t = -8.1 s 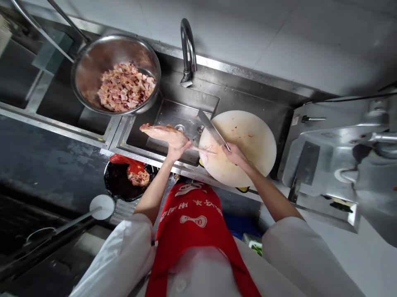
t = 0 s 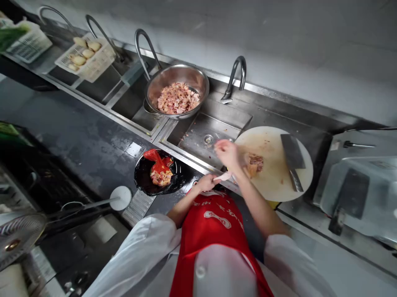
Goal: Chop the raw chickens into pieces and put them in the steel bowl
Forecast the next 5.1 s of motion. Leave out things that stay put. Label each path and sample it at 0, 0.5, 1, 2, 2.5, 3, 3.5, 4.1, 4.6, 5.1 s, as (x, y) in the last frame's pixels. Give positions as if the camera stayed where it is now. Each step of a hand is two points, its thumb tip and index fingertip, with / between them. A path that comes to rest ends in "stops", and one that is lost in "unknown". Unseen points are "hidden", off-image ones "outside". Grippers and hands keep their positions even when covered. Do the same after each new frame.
steel cleaver: (293, 155) hidden hidden (271, 161) (273, 157) (278, 158) (311, 129) (273, 156) (275, 154) (286, 146)

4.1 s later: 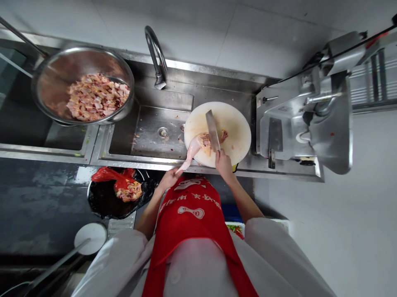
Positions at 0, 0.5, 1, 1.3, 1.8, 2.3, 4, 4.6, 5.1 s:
steel cleaver: (213, 131) (213, 129) (219, 118) (217, 129) (241, 65) (225, 90) (212, 122) (219, 129) (222, 127)
right hand: (218, 153)/(218, 154) (215, 152)/(215, 153) (218, 147)/(217, 148) (220, 146)/(219, 146) (226, 129)/(227, 127) (229, 124)/(228, 123) (218, 137)/(218, 138) (226, 152)/(227, 149) unknown

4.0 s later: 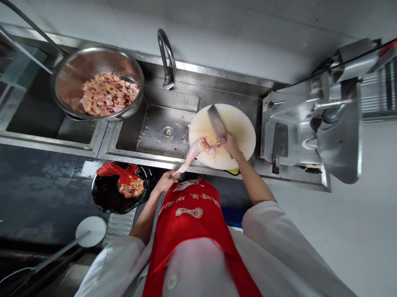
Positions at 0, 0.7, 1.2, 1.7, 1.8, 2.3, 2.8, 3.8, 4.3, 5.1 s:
steel cleaver: (217, 123) (224, 130) (227, 128) (231, 126) (217, 121) (213, 134) (289, 72) (257, 95) (223, 96) (210, 124)
left hand: (181, 173)/(178, 179) (187, 169)/(184, 174) (187, 168)/(183, 173) (184, 167)/(181, 172) (184, 167)/(181, 172) (184, 167)/(180, 173) (183, 167)/(181, 172) (182, 166)/(178, 171) stops
right hand: (222, 138)/(223, 140) (230, 153)/(231, 151) unknown

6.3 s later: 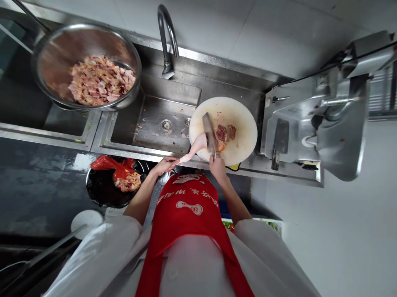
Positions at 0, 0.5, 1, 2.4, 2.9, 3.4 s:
left hand: (180, 161)/(179, 165) (187, 155)/(186, 160) (186, 158)/(185, 163) (186, 159)/(186, 163) (187, 158)/(185, 163) (185, 158)/(183, 162)

